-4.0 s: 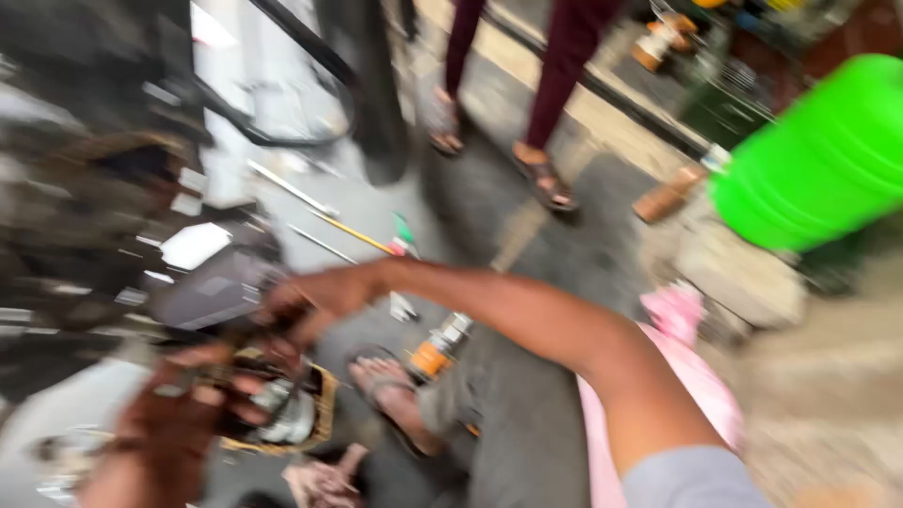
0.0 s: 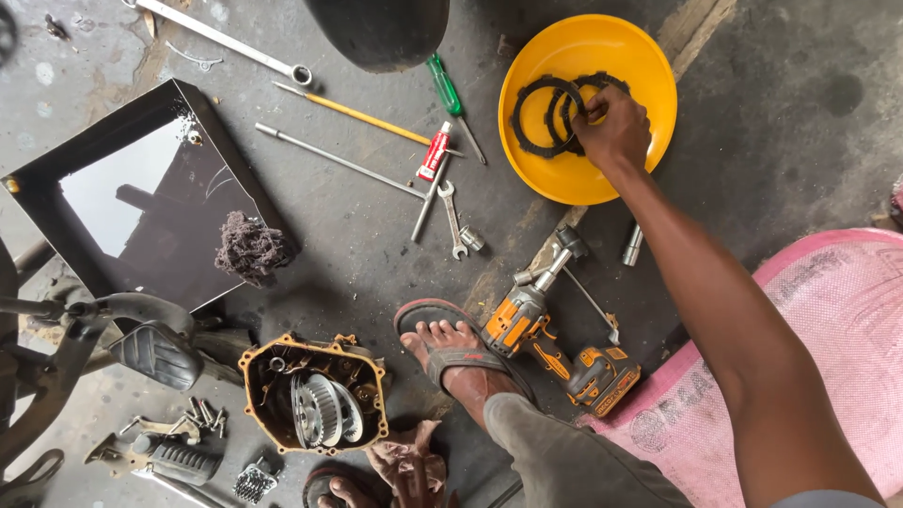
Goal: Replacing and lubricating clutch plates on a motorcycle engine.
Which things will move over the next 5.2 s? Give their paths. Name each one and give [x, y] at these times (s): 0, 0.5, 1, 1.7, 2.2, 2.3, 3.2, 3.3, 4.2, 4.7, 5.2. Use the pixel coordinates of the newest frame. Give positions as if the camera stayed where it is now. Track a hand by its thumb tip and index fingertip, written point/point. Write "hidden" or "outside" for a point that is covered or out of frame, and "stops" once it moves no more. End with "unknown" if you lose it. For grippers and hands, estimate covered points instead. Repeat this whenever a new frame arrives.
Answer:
black clutch plate rings: [567, 114] [574, 110] [586, 117] [594, 143] stops
pinkish cloth rag: hidden hidden [455, 480] [496, 270] [422, 313] [436, 316] hidden outside outside outside [610, 469]
right hand: [576, 120]/[590, 112] [598, 117]/[604, 108] [608, 144]/[622, 117] [480, 277]/[469, 237] [418, 298]/[392, 271] [426, 292]/[397, 274] unknown

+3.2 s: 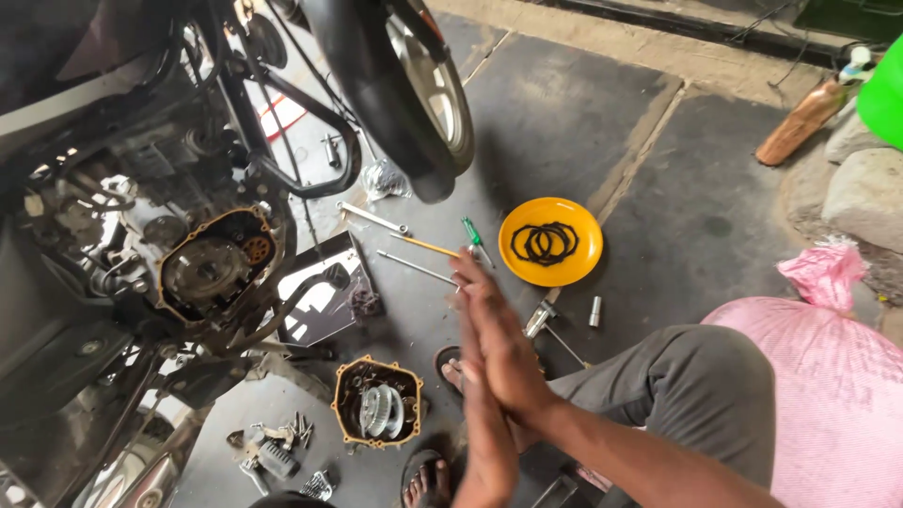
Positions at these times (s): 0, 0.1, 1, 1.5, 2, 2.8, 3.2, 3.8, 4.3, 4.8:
pinkish cloth rag: [464, 299] [482, 302] [503, 383] [497, 358] [525, 360] hidden hidden hidden hidden hidden
left hand: [464, 360]/[465, 302] [490, 396]/[492, 336] [495, 348]/[515, 354] [467, 364]/[466, 335] [512, 416]/[508, 394] [490, 383]/[505, 361] [475, 363]/[487, 347] [480, 363]/[493, 340] [469, 367]/[484, 344] [468, 377]/[475, 351]
right hand: [480, 291]/[458, 261] [506, 282]/[469, 265] [498, 390]/[499, 381] [486, 356]/[480, 323] [545, 308]/[516, 322] [546, 331]/[566, 339] [571, 346]/[566, 332] [573, 311]/[585, 340] [556, 338]/[553, 339] [561, 343]/[549, 335]

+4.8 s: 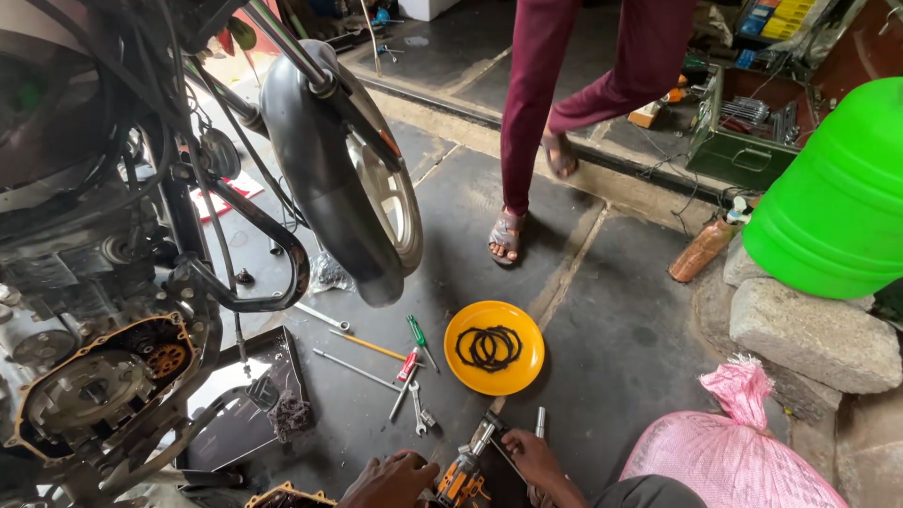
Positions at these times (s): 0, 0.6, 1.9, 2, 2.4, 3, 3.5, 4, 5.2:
dark oil bottle with green label: hidden hidden [471, 418] [467, 409] [443, 407] [439, 403] [425, 401] [423, 395] [439, 411]
small red and white tube: [408, 365] [408, 365] [408, 365] [408, 365] [408, 365] [408, 365] [408, 365] [386, 297] hidden
left hand: outside/[430, 475] [414, 507]/[430, 476] [476, 444]/[463, 400] [479, 428]/[459, 397] [458, 418]/[434, 401] [435, 394]/[435, 380] [431, 397]/[442, 394] [428, 395]/[441, 388] [428, 381]/[439, 389]
right hand: [518, 452]/[506, 444] [514, 373]/[523, 348] [469, 443]/[466, 393] [478, 433]/[474, 389] [504, 424]/[505, 414] [471, 401]/[475, 400] [408, 353]/[402, 337] [417, 351]/[413, 335] [449, 396]/[437, 386]

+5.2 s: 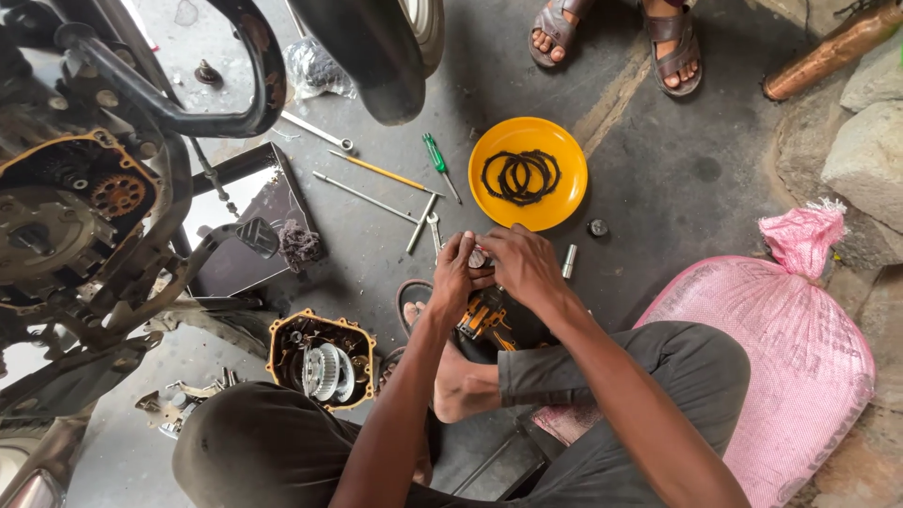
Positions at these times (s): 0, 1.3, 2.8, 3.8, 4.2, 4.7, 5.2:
small red and white tube: hidden [499, 245] [493, 241] [479, 241] [476, 249] [492, 234] [529, 240]
right hand: [496, 253]/[481, 240] [489, 250]/[494, 237] [486, 254]/[497, 240] [493, 247]/[482, 238] [500, 249]/[474, 238] [491, 240]/[480, 231] [518, 247]/[514, 240]

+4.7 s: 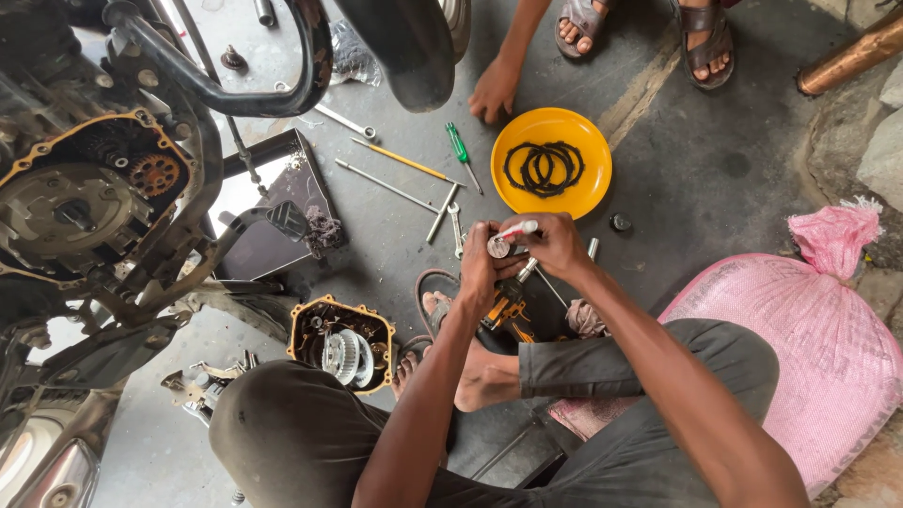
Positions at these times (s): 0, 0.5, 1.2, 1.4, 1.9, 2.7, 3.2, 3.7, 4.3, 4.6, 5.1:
small red and white tube: [518, 230] [554, 237] [443, 191] [417, 185] stops
left hand: [478, 225]/[501, 229] [499, 237]/[500, 230] [492, 243]/[500, 228] [493, 244]/[507, 236] [496, 242]/[502, 233] [502, 267]/[487, 243] [502, 268]/[488, 245] [490, 277]/[489, 239] [494, 281]/[485, 234] [506, 256]/[492, 227] [513, 264]/[497, 238]
right hand: [515, 236]/[504, 227] [541, 244]/[537, 237] [451, 200]/[453, 193] [450, 184]/[452, 173] [526, 254]/[523, 249] [503, 250]/[507, 248] [504, 255]/[504, 253] [507, 257]/[504, 255] [508, 245]/[519, 262] [503, 255]/[506, 272] [514, 254]/[521, 256]

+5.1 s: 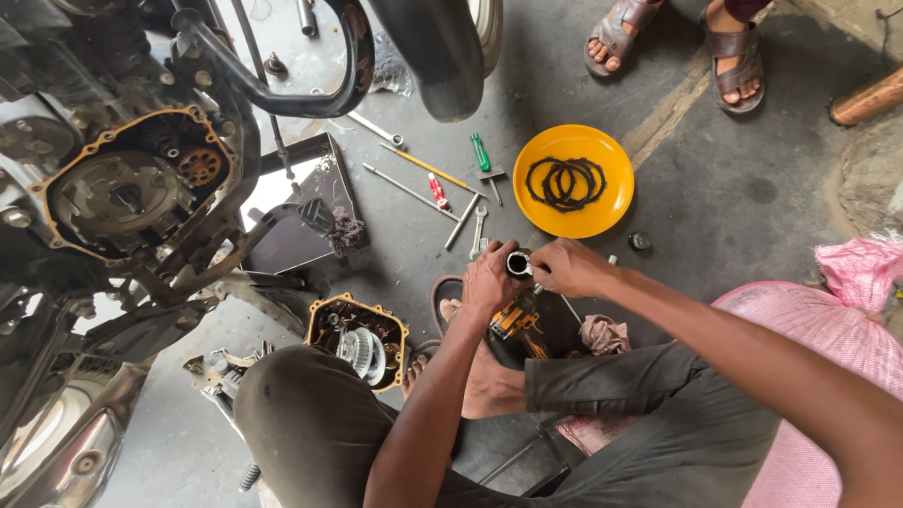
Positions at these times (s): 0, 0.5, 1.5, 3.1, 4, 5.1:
dark oil bottle with green label: [515, 265] [513, 266] [515, 263] [620, 236] [652, 216] [640, 205]
left hand: [532, 278]/[518, 250] [534, 271]/[516, 252] [527, 277]/[518, 239] [636, 283]/[598, 236] [542, 358]/[551, 322] [544, 337]/[555, 311]
right hand: [534, 268]/[541, 271] [573, 236]/[553, 226] [530, 262]/[524, 247] [625, 275]/[594, 247] [654, 249]/[679, 213] [649, 240]/[666, 205]

